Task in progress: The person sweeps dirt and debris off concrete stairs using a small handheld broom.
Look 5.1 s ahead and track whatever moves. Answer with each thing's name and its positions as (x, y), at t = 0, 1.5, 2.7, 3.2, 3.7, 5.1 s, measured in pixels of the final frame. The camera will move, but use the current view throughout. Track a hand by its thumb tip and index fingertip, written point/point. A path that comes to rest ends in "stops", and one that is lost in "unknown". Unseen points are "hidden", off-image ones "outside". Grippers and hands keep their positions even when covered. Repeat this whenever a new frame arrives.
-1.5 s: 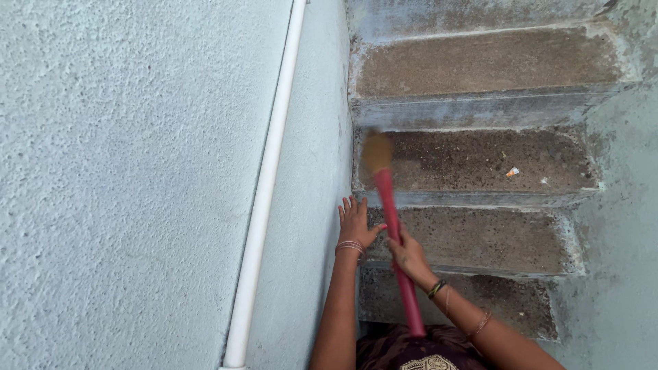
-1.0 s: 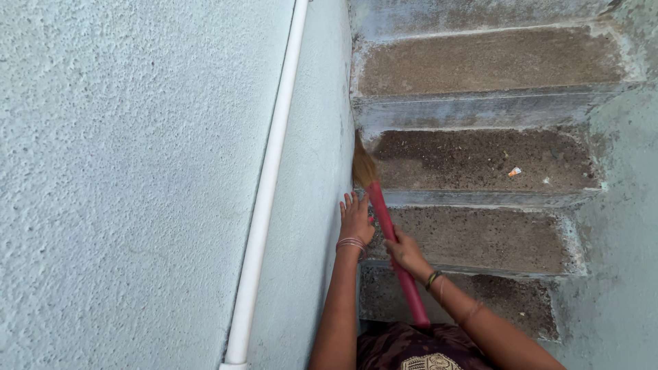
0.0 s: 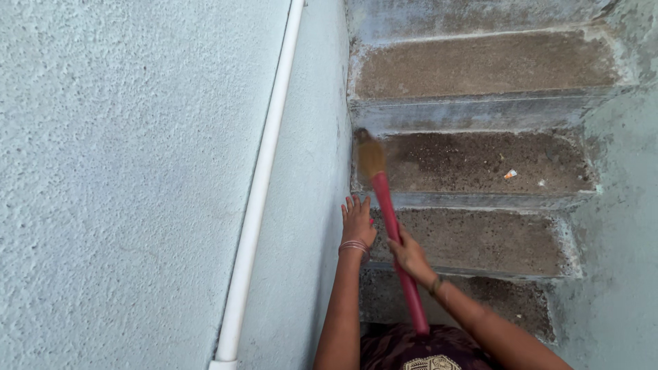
small grass broom with red handle: (393, 230) (403, 229) (414, 239) (439, 244) (466, 248) (576, 267)
left hand: (369, 224)/(366, 196) (371, 221)/(362, 195) (382, 221)/(375, 193) (373, 222)/(366, 195) (376, 222)/(368, 196) (422, 212)/(419, 185)
right hand: (390, 242)/(398, 221) (398, 243)/(412, 224) (420, 260)/(422, 232) (442, 261)/(447, 238) (475, 285)/(480, 256) (562, 286)/(586, 267)

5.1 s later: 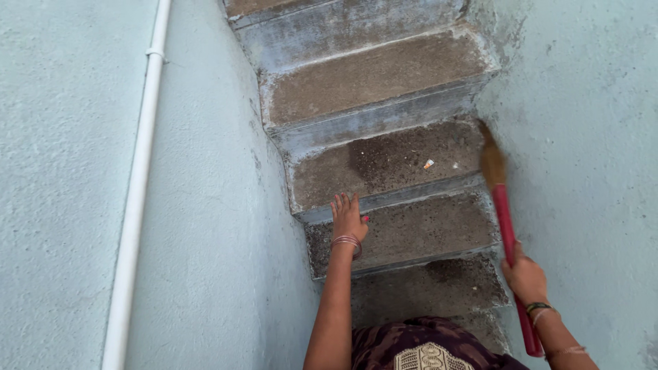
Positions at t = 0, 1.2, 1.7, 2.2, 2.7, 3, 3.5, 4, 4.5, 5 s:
small grass broom with red handle: (508, 236) (508, 220) (496, 213) (506, 218) (503, 222) (497, 236) (489, 243) (469, 248) (456, 250) (466, 196)
small white and orange wrapper scrap: (429, 163) (429, 163) (429, 163) (429, 163) (429, 163) (429, 163) (429, 163) (382, 178) (361, 188) (361, 188)
left hand: (362, 218)/(353, 192) (367, 213)/(359, 186) (370, 214)/(362, 188) (373, 214)/(363, 187) (376, 212)/(367, 186) (379, 213)/(373, 186) (387, 213)/(381, 186) (385, 215)/(378, 188) (377, 219)/(368, 192) (371, 221)/(360, 193)
right hand: (500, 257)/(516, 235) (500, 240)/(512, 216) (499, 247)/(510, 223) (502, 243)/(513, 218) (499, 256)/(511, 228) (498, 271)/(513, 245) (504, 296)/(516, 268) (503, 307)/(508, 276) (490, 301)/(485, 269) (494, 239)/(496, 212)

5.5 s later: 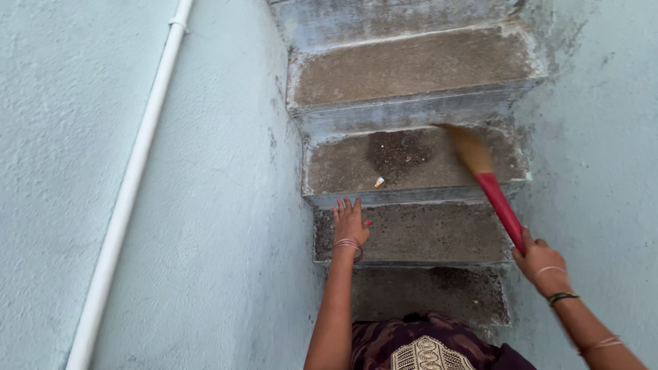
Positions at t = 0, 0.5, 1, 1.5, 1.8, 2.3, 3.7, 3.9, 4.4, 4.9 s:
small grass broom with red handle: (502, 208) (462, 215) (433, 223) (448, 223) (521, 255) (479, 241) (473, 229) (480, 215) (419, 233) (371, 246)
left hand: (366, 223)/(356, 197) (362, 228)/(351, 202) (362, 226)/(355, 199) (370, 224)/(364, 197) (370, 223)/(364, 196) (368, 225)/(361, 198) (382, 229)/(371, 202) (374, 231)/(362, 205) (335, 234)/(321, 209) (321, 242)/(309, 216)
right hand: (512, 249)/(525, 223) (481, 263)/(489, 235) (460, 271)/(464, 244) (470, 269)/(474, 245) (510, 279)/(535, 260) (492, 296)/(503, 267) (482, 262)/(489, 236) (498, 270)/(508, 247) (437, 280)/(442, 253) (384, 274)/(385, 242)

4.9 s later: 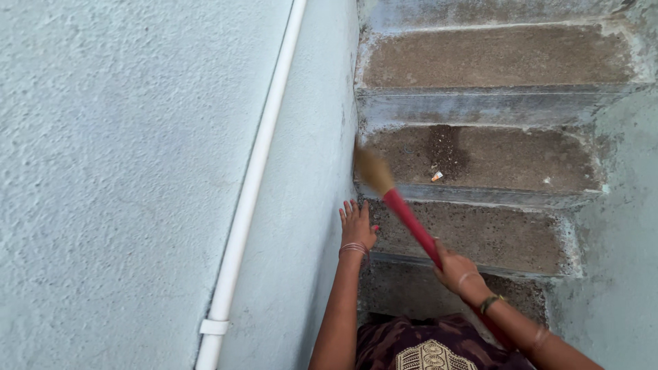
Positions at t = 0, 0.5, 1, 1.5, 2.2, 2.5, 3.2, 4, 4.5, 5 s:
small grass broom with red handle: (424, 238) (414, 234) (418, 215) (444, 217) (449, 240) (431, 255) (447, 236) (446, 216) (408, 239) (450, 249)
left hand: (373, 227)/(364, 200) (371, 225)/(362, 199) (374, 226)/(364, 200) (375, 226)/(365, 199) (375, 226)/(368, 199) (380, 226)/(372, 199) (386, 225)/(379, 199) (390, 228)/(382, 201) (390, 228)/(383, 200) (385, 231)/(378, 204)
right hand: (435, 268)/(439, 236) (416, 252)/(422, 226) (412, 230)/(423, 215) (437, 229)/(445, 218) (449, 271)/(460, 242) (443, 290)/(447, 267) (451, 261)/(460, 245) (448, 233)/(453, 231) (411, 255)/(417, 236) (451, 278)/(465, 253)

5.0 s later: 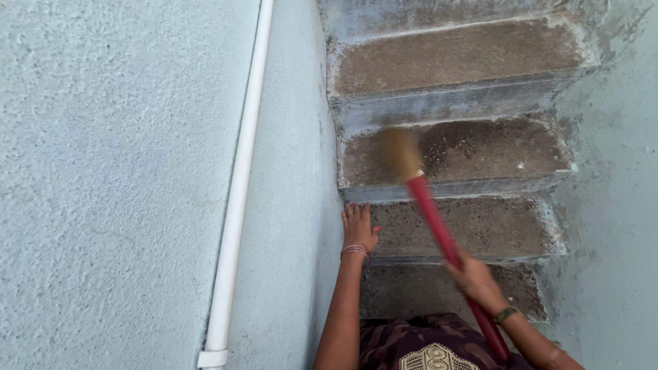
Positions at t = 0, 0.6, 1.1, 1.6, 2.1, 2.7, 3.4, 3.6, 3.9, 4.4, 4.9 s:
small grass broom with red handle: (442, 236) (466, 245) (492, 255) (421, 227) (401, 233) (387, 222) (389, 226) (405, 223) (401, 233) (429, 225) (456, 226)
right hand: (447, 265)/(457, 239) (473, 286)/(485, 259) (493, 291)/(507, 266) (426, 244)/(429, 231) (401, 243)/(406, 228) (390, 240)/(398, 219) (391, 250)/(399, 230) (399, 249)/(413, 225) (405, 256)/(411, 234) (428, 248)/(443, 227) (451, 246)/(466, 231)

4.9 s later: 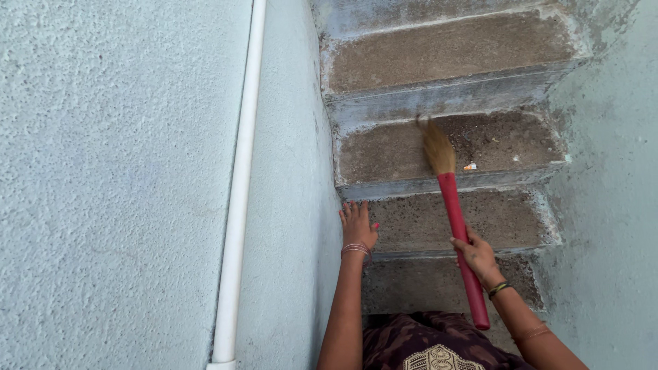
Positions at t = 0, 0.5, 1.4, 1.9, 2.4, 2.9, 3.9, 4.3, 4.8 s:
small grass broom with red handle: (456, 220) (511, 258) (453, 252) (441, 220) (434, 211) (475, 201) (464, 253) (426, 222) (430, 218)
left hand: (375, 225)/(363, 201) (377, 225)/(366, 200) (386, 223)/(374, 198) (379, 225)/(365, 201) (366, 230)/(349, 208) (362, 231)/(343, 210) (365, 229)/(347, 208) stops
right hand: (452, 240)/(466, 224) (503, 267)/(509, 260) (459, 277)/(463, 252) (438, 236)/(441, 224) (429, 223)/(433, 207) (463, 216)/(481, 201) (491, 277)/(475, 247) (433, 240)/(430, 217) (434, 233)/(432, 213)

